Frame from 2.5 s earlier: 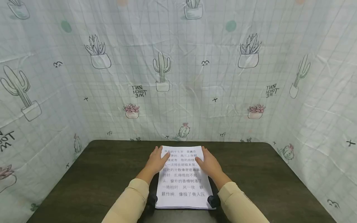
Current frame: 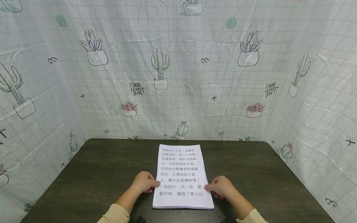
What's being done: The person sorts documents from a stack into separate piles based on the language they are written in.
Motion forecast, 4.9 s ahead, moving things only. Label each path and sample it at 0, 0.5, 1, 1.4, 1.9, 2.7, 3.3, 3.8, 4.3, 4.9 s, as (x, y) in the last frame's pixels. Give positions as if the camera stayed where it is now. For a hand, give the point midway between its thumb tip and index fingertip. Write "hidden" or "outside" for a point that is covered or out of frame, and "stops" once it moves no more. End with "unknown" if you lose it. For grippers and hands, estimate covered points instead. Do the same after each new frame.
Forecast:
white sheet with Chinese text: (181, 173) (181, 172) (180, 170) (179, 168) (182, 170) (181, 162) (185, 154) (199, 152) (215, 154) (229, 157)
left hand: (164, 184) (163, 182) (162, 179) (162, 176) (164, 175) (166, 171) (169, 166) (180, 162) (197, 164) (212, 167)
right hand: (214, 188) (213, 186) (212, 185) (211, 185) (210, 178) (210, 175) (217, 167) (229, 166) (246, 167) (262, 170)

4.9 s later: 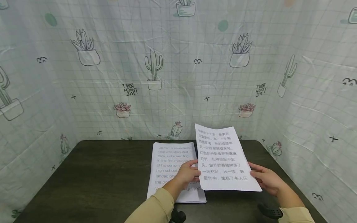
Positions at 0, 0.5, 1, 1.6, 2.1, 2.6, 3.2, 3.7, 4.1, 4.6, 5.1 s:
white sheet with Chinese text: (222, 156) (228, 161) (231, 167) stops
left hand: (206, 166) (213, 169) (216, 172) (220, 174) (218, 171) (206, 165) (183, 159) (166, 157) (156, 157) (155, 161) (156, 165)
right hand: (253, 168) (260, 171) (261, 174) (264, 175) (270, 171) (259, 164) (238, 161) (224, 159) (215, 159) (211, 164) (208, 167)

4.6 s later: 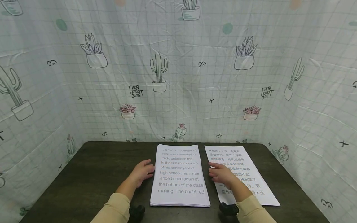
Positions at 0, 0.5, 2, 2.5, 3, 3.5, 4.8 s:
white sheet with English text: (179, 172) (179, 172) (181, 170) (183, 171) (183, 164) (176, 159) (151, 158)
left hand: (159, 163) (159, 166) (165, 170) (166, 169) (166, 165) (160, 162) (135, 161)
right hand: (215, 166) (212, 170) (209, 173) (210, 173) (211, 167) (207, 163) (182, 163)

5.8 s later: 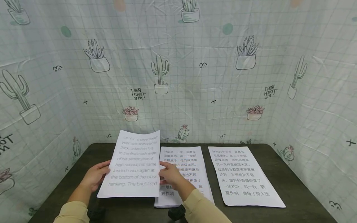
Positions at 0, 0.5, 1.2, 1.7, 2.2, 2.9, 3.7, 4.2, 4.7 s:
white sheet with English text: (136, 162) (129, 164) (126, 171) (127, 174) stops
left hand: (118, 164) (111, 166) (108, 170) (109, 170) (108, 170) (114, 165) (134, 163) (148, 164) (158, 164)
right hand: (165, 168) (159, 169) (154, 174) (154, 175) (154, 174) (160, 169) (172, 165) (183, 164) (193, 165)

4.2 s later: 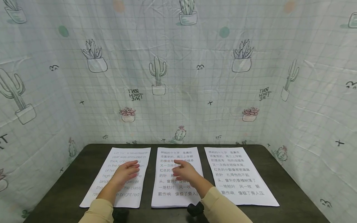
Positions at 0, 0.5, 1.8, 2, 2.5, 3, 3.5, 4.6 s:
white sheet with Chinese text: (179, 174) (179, 174) (179, 174) (179, 174) (179, 174) (179, 175) (179, 172) (180, 164)
left hand: (145, 164) (155, 165) (162, 168) (162, 170) (162, 173) (162, 175) (161, 173) (164, 168)
right hand: (180, 165) (190, 165) (211, 170) (211, 173) (210, 176) (208, 177) (208, 177) (211, 171)

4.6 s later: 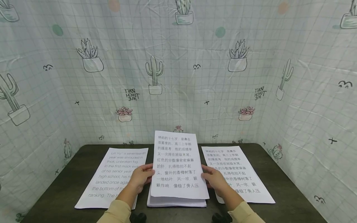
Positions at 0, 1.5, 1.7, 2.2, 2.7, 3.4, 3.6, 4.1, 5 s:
white sheet with Chinese text: (177, 163) (207, 163) (210, 165) (218, 168) (225, 170) (231, 172) stops
left hand: (161, 167) (188, 166) (192, 167) (200, 170) (207, 172) (215, 176) (217, 177) (218, 176) (202, 168)
right hand: (208, 170) (238, 168) (242, 171) (250, 173) (257, 175) (263, 175) (263, 175) (265, 173) (248, 165)

